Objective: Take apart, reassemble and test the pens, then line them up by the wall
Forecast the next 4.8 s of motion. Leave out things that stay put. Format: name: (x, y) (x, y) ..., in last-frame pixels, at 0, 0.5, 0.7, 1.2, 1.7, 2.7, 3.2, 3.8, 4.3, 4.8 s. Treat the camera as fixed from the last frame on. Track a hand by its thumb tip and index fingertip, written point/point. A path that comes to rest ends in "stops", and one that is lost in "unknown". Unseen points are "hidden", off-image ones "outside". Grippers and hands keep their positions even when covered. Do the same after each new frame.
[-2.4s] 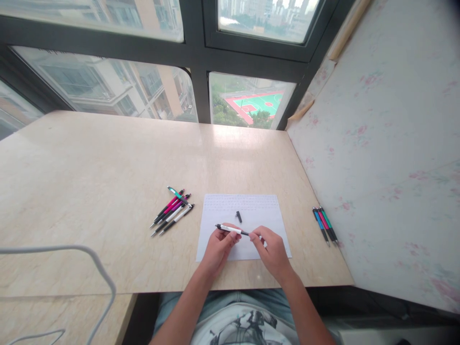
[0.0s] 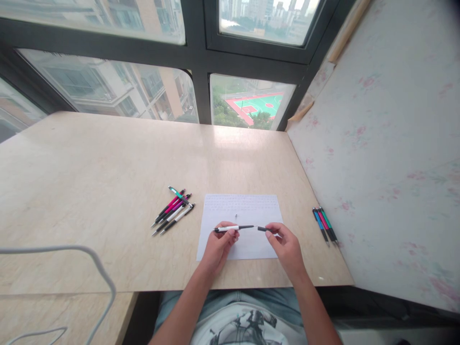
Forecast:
white pen: (233, 228) (234, 230) (235, 228) (232, 227) (232, 227) (236, 231) (234, 230) (238, 231) (245, 233) (270, 226)
black pen grip: (263, 229) (247, 233) (247, 232) (243, 230) (243, 229) (248, 236) (245, 231) (248, 235) (256, 238) (258, 233)
silver pen tip: (236, 217) (236, 217) (236, 217) (246, 224) (258, 232) (256, 240) (253, 233) (256, 237) (253, 237) (250, 237)
right hand: (268, 232)/(266, 230) (252, 238)/(248, 234) (248, 236)/(244, 226) (240, 223)/(237, 224) (260, 236)/(259, 234) (257, 229)/(255, 228) (255, 235)/(254, 235) (255, 239)/(251, 238) (255, 239)/(250, 238) (268, 228)/(266, 218)

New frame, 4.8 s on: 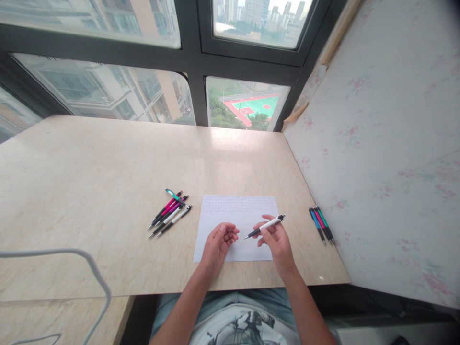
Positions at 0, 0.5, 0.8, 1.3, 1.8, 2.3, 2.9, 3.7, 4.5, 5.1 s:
white pen: (266, 226) (269, 226) (270, 225) (272, 225) (273, 225) (273, 223) (273, 224) (281, 229) (275, 213) (272, 212)
black pen grip: (254, 233) (263, 233) (263, 233) (264, 231) (265, 232) (266, 232) (265, 233) (275, 236) (264, 211) (262, 211)
silver pen tip: (247, 238) (258, 241) (257, 239) (258, 238) (260, 240) (261, 240) (260, 240) (269, 244) (259, 211) (257, 211)
right hand: (264, 228)/(262, 218) (274, 221)/(281, 211) (276, 221)/(284, 212) (277, 221)/(286, 211) (277, 221)/(286, 211) (271, 222)/(283, 208) (271, 223)/(285, 210) (280, 213)/(267, 224) (262, 204)/(264, 216) (260, 205)/(264, 216)

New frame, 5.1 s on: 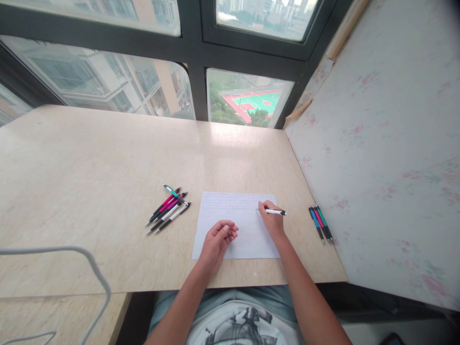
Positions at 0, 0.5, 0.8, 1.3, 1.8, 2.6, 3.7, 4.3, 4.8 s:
white pen: (272, 211) (272, 211) (273, 211) (272, 211) (285, 210) (276, 221) (273, 223) (280, 223) (303, 223)
black pen grip: (262, 209) (262, 210) (263, 210) (263, 209) (271, 207) (273, 233) (272, 235) hidden hidden
silver pen tip: (257, 209) (257, 211) (258, 210) (259, 209) (265, 206) (272, 242) (271, 244) hidden hidden
right hand: (261, 204)/(264, 214) (262, 203)/(266, 214) (262, 203)/(265, 215) (262, 203)/(266, 215) (273, 199)/(270, 208) (270, 217)/(279, 203) (272, 225)/(271, 214) (277, 227)/(278, 220) (305, 229)/(304, 222)

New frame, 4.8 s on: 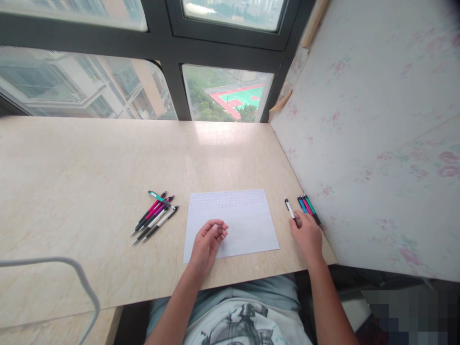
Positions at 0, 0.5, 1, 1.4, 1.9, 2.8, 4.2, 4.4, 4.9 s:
white pen: (292, 215) (292, 214) (301, 211) stops
green pen: (160, 198) (160, 198) (160, 198) (160, 198) (160, 198) (187, 234) (221, 232) (220, 231) (216, 230)
black pen grip: (167, 203) (167, 203) (167, 203) (167, 203) (167, 203) (194, 225) (235, 234) (234, 232) (230, 232)
silver pen tip: hidden hidden hidden hidden hidden (201, 216) (243, 235) (241, 233) (238, 233)
left hand: (218, 227)/(222, 225) (218, 227)/(222, 224) (219, 227)/(222, 224) (222, 228)/(225, 227) (162, 220)/(166, 212) (196, 232)/(199, 222) (227, 234)/(228, 232) (224, 233)/(227, 230) (222, 231)/(226, 231)
right hand: (294, 220)/(293, 213) (297, 219)/(296, 222) (307, 216)/(307, 216) (250, 228)/(249, 231) (247, 230)/(246, 234) (246, 227)/(245, 232) (243, 228)/(243, 244) (242, 228)/(244, 245) (239, 233)/(239, 242)

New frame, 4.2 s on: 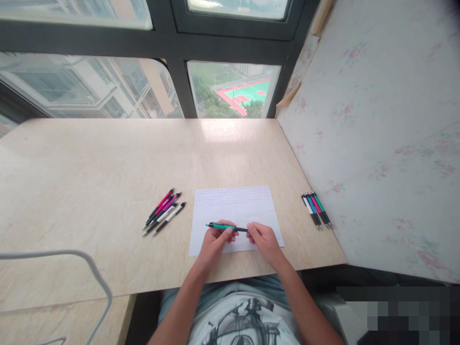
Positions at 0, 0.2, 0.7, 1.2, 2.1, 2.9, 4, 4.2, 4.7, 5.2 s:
green pen: (227, 227) (226, 226) (222, 226) (226, 230) (218, 227) (219, 226) (216, 223) (214, 222) (208, 223) (208, 223)
black pen grip: (241, 230) (240, 228) (236, 228) (242, 229) (234, 226) (234, 225) (231, 221) (228, 220) (222, 220) (222, 220)
silver pen tip: (249, 231) (247, 229) (244, 229) (249, 228) (241, 226) (241, 224) (250, 219) (249, 217) (246, 212) (231, 206)
left hand: (233, 229)/(235, 228) (230, 228)/(233, 226) (228, 226)/(232, 226) (231, 233)/(234, 228) (227, 228)/(228, 226) (228, 227)/(229, 223) (225, 224)/(226, 220) (222, 223)/(223, 219) (215, 223)/(216, 221) (215, 223)/(217, 220)
right hand: (249, 224)/(249, 239) (248, 224)/(250, 240) (245, 229)/(245, 238) (250, 221)/(251, 240) (240, 229)/(239, 226) (243, 224)/(241, 225) (251, 221)/(250, 221) (252, 220)/(248, 220) (249, 216)/(245, 215) (233, 208)/(230, 208)

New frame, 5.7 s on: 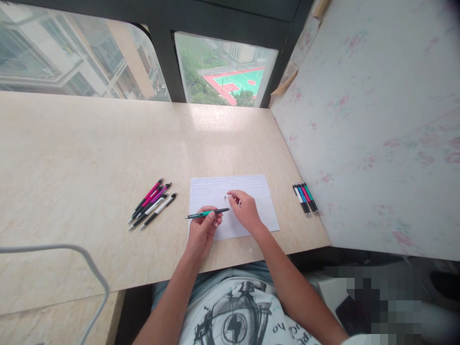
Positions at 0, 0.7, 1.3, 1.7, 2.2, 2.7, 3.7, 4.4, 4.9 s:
black pen grip: (221, 211) (228, 212) (233, 214) (239, 213) (244, 205) (230, 200) stops
left hand: (215, 214)/(215, 211) (223, 216)/(221, 212) (224, 217)/(222, 215) (222, 216)/(222, 214) (217, 213)/(216, 211) (217, 214)/(217, 211) (223, 217)/(222, 214) stops
right hand: (231, 198)/(226, 196) (233, 212)/(231, 213) (234, 218)/(232, 215) (238, 217)/(235, 216) (249, 206)/(246, 207) (236, 200)/(234, 200) (236, 217)/(234, 218) (239, 211)/(237, 225) (239, 213)/(237, 223)

